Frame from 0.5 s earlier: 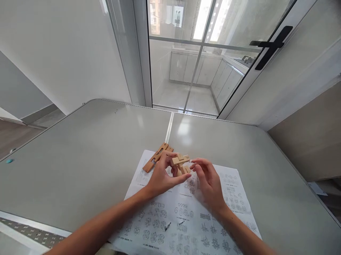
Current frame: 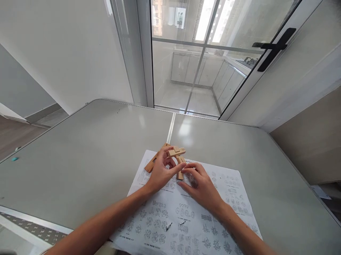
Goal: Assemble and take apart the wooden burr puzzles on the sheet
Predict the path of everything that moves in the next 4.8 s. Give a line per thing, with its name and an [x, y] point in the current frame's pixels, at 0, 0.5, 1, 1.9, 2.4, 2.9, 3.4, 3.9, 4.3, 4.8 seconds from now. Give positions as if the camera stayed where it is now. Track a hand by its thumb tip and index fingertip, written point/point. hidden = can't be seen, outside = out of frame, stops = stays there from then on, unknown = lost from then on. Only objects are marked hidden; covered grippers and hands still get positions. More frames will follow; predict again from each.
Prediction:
light wooden block burr puzzle: [178, 160] [181, 160] [189, 166] [191, 173] [190, 173] [190, 174] [191, 178] [205, 156] [216, 156] [218, 158]
flat brown slotted wooden piece: [150, 166] [150, 166] [150, 166] [150, 166] [150, 166] [150, 166] [150, 166] [150, 166] [153, 160] [157, 154]
flat brown slotted wooden piece: [165, 146] [165, 146] [165, 146] [165, 146] [165, 146] [165, 146] [165, 146] [171, 152] [173, 155] [176, 158]
flat brown notched wooden piece: [170, 152] [170, 152] [170, 152] [170, 152] [170, 152] [170, 152] [170, 152] [171, 152] [168, 153] [175, 165]
left hand: [185, 164]/[176, 150] [186, 164]/[177, 149] [193, 179]/[187, 155] [193, 190]/[192, 164] [193, 191]/[192, 164] [194, 191]/[192, 166] [193, 191]/[194, 168] [178, 164]/[177, 147] [172, 161]/[170, 147] [178, 167]/[179, 153]
right hand: [181, 182]/[181, 173] [191, 173]/[191, 165] [201, 171]/[186, 164] [200, 174]/[187, 169] [200, 169]/[191, 165] [198, 168]/[190, 171] [197, 167]/[187, 174] [213, 155]/[210, 164] [226, 153]/[222, 156] [229, 154]/[225, 155]

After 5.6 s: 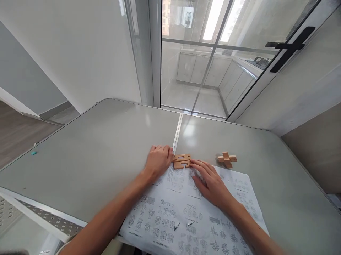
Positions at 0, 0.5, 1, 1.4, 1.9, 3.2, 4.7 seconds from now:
flat brown slotted wooden piece: [170, 149] [173, 154] [170, 154] [173, 148] [184, 151] [176, 149] [191, 160]
flat brown slotted wooden piece: [182, 157] [182, 157] [182, 157] [182, 157] [182, 157] [182, 157] [195, 155]
flat brown notched wooden piece: [182, 164] [186, 167] [188, 166] [189, 168] [197, 160] [187, 171] [187, 171]
left hand: [171, 149]/[169, 154] [172, 142]/[178, 153] [170, 146]/[177, 146] [177, 142]/[178, 140] [181, 147]/[180, 155] [174, 145]/[177, 149] [189, 160]/[187, 162]
right hand: [196, 177]/[188, 165] [196, 173]/[192, 165] [197, 172]/[193, 166] [197, 171]/[193, 172] [205, 164]/[201, 166] [194, 162]/[190, 156] [198, 163]/[195, 155]

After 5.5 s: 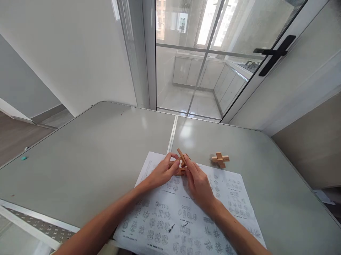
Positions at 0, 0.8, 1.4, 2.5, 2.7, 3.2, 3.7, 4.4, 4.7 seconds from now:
flat brown slotted wooden piece: [177, 161] [180, 159] [186, 158] [174, 146] [174, 146] [176, 147] [179, 149] [182, 151] [183, 151]
flat brown slotted wooden piece: [182, 157] [189, 156] [180, 158] [172, 149] [172, 148] [174, 150] [177, 152] stops
flat brown notched wooden piece: [181, 172] [181, 172] [181, 172] [185, 172] [184, 171] [197, 159] [190, 159] [187, 162] [186, 161]
left hand: [182, 160]/[179, 163] [183, 161]/[179, 165] [183, 160]/[180, 166] [173, 149]/[170, 156] [173, 148]/[170, 156] [174, 150]/[173, 157] [176, 153]/[176, 159] [179, 156]/[180, 162] [180, 156]/[180, 162]
right hand: [188, 170]/[184, 155] [193, 169]/[190, 154] [188, 172]/[181, 158] [184, 172]/[185, 163] [184, 173]/[186, 169] [201, 157]/[197, 159] [195, 163]/[189, 160] [192, 164]/[187, 159] [192, 164]/[187, 160]

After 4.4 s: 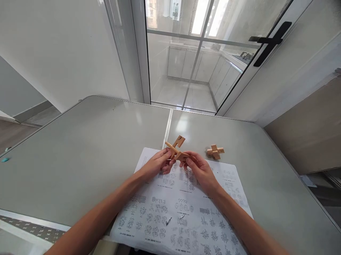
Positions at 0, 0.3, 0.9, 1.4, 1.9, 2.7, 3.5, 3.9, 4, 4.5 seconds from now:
flat brown slotted wooden piece: [176, 145] [177, 145] [182, 151] [186, 156] [200, 151] [231, 166] [237, 167] stops
flat brown slotted wooden piece: [172, 148] [172, 148] [180, 154] [187, 157] [203, 152] [231, 166] stops
flat brown notched wooden piece: [182, 157] [181, 155] [179, 155] [182, 155] [197, 149] [232, 164] stops
left hand: [174, 150]/[175, 156] [175, 151]/[175, 157] [179, 159]/[181, 164] [182, 163]/[182, 170] [180, 160]/[183, 171] [184, 182]/[185, 158] [183, 172]/[182, 157] stops
right hand: [187, 158]/[182, 154] [187, 158]/[182, 154] [188, 157]/[183, 158] [189, 158]/[186, 157] [208, 154]/[203, 154] [242, 166]/[238, 167] [196, 157]/[194, 154] [206, 152]/[209, 145] [206, 152]/[209, 145] [206, 151]/[211, 146]

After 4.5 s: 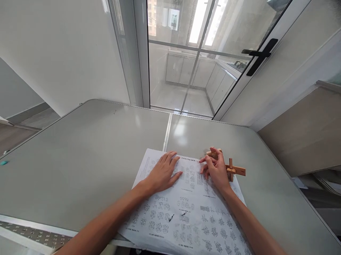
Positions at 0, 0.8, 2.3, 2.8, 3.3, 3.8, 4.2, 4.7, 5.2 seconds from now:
light wooden block burr puzzle: [214, 154] [213, 154] [182, 166] [185, 164] [186, 164] [187, 164] [181, 166] [185, 166] [186, 169]
left hand: [182, 173]/[182, 160] [182, 171]/[183, 160] [188, 179]/[187, 160] [188, 178]/[186, 155] [188, 178]/[187, 155] [189, 177]/[188, 157] [187, 173]/[187, 154] [190, 180]/[189, 158] [190, 183]/[189, 161]
right hand: [205, 154]/[209, 149] [205, 154]/[210, 151] [194, 175]/[188, 174] [192, 167]/[191, 167] [191, 167]/[190, 165] [190, 172]/[190, 167] [186, 175]/[186, 165] [190, 171]/[185, 167] [189, 173]/[184, 171]

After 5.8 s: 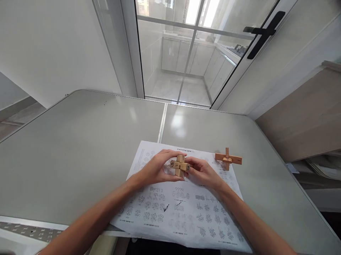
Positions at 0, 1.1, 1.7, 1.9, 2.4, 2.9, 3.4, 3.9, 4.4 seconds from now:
light wooden block burr puzzle: [180, 166] [181, 170] [183, 172] [185, 182] [186, 168] [183, 166] [191, 155] [183, 158] [175, 164]
light notched wooden block: hidden hidden hidden hidden hidden [183, 165] [166, 146] hidden hidden
left hand: [183, 181]/[185, 157] [183, 188]/[190, 160] [184, 188]/[193, 160] [186, 193]/[199, 169] [187, 187]/[190, 153] [185, 180]/[184, 156] [172, 153]/[165, 141] [180, 168]/[182, 150] [175, 152]/[173, 156]
right hand: [185, 167]/[180, 167] [183, 170]/[183, 176] [185, 167]/[186, 178] [183, 174]/[186, 186] [185, 162]/[185, 175] [185, 159]/[184, 170] [192, 152]/[197, 165] [190, 155]/[188, 165] [182, 169]/[178, 166]

